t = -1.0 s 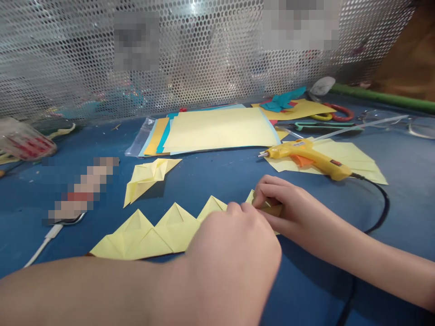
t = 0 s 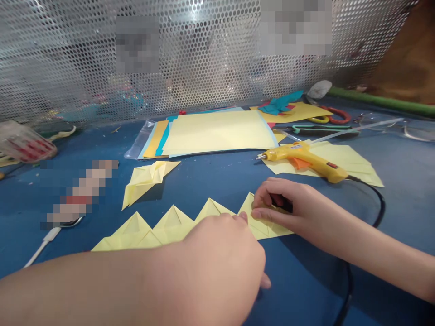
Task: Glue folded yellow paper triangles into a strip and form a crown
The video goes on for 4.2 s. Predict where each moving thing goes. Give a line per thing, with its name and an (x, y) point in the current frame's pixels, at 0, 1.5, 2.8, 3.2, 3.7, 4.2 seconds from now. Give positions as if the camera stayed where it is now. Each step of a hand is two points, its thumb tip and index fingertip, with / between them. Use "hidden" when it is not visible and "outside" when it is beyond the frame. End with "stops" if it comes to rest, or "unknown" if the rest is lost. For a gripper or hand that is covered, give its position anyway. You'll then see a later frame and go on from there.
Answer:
long zigzag strip of yellow paper triangles: (184, 230) (179, 226) (179, 226) (189, 227) (171, 210) (171, 212)
folded yellow paper triangle unit: (148, 177) (165, 142) (269, 185) (274, 185) (269, 205) (270, 215)
left hand: (250, 284)/(241, 275) (181, 131)/(181, 129) (248, 193)/(232, 175) (218, 211)/(214, 214) (193, 193)/(192, 185) (201, 194)/(197, 188)
right hand: (251, 207)/(264, 213) (252, 250)/(242, 230) (278, 171)/(262, 170) (274, 170)/(264, 162) (271, 210)/(285, 211) (277, 201)/(281, 203)

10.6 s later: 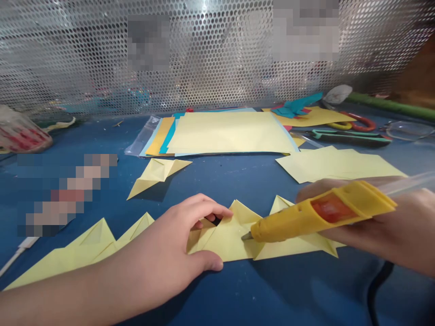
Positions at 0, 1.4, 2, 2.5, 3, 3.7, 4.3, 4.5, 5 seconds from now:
yellow hot glue gun: (323, 213) (336, 215) (341, 221) (343, 221) (338, 223) (331, 224) (333, 230) (327, 226) (343, 237)
right hand: (317, 216)/(305, 211) (319, 214)/(311, 211) (330, 216)/(307, 205) (335, 218)/(311, 206) unknown

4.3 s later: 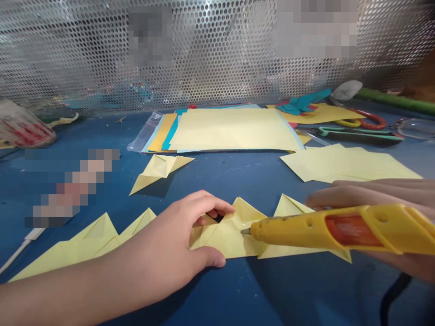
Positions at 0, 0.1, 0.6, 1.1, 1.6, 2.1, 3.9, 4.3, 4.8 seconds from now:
long zigzag strip of yellow paper triangles: (145, 231) (145, 231) (146, 230) (145, 231) (145, 231) (144, 233) (144, 243) stops
yellow hot glue gun: (341, 229) (335, 226) (351, 236) (342, 218) (359, 219) (352, 182) (302, 153) (304, 156) (303, 157)
left hand: (225, 256)/(233, 218) (227, 256)/(234, 218) (225, 257)/(233, 219) (227, 256)/(233, 218) (226, 257)/(233, 221) (225, 257)/(229, 203) (208, 284)/(261, 241) outside/(265, 242) outside/(268, 231)
right hand: (333, 224)/(303, 213) (340, 222)/(305, 213) (340, 227)/(312, 217) (336, 217)/(319, 207) (353, 221)/(335, 195) (329, 204)/(361, 199) (312, 162)/(308, 158) (316, 163)/(310, 161) (302, 165)/(310, 160)

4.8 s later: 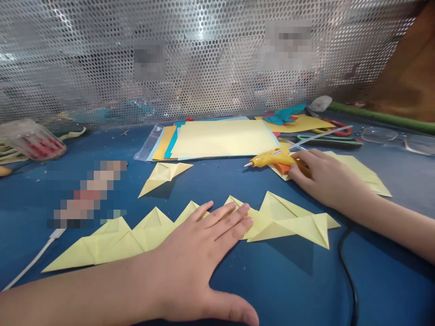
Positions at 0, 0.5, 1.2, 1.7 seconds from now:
folded yellow paper triangle unit: (288, 223) (288, 223) (283, 222) (279, 221)
left hand: outside/(253, 218) (278, 320)/(254, 218) (228, 235)/(254, 236) (232, 233)/(255, 237)
right hand: (283, 167)/(289, 163) (291, 165)/(298, 162) (285, 231)/(289, 235) (274, 223)/(283, 227)

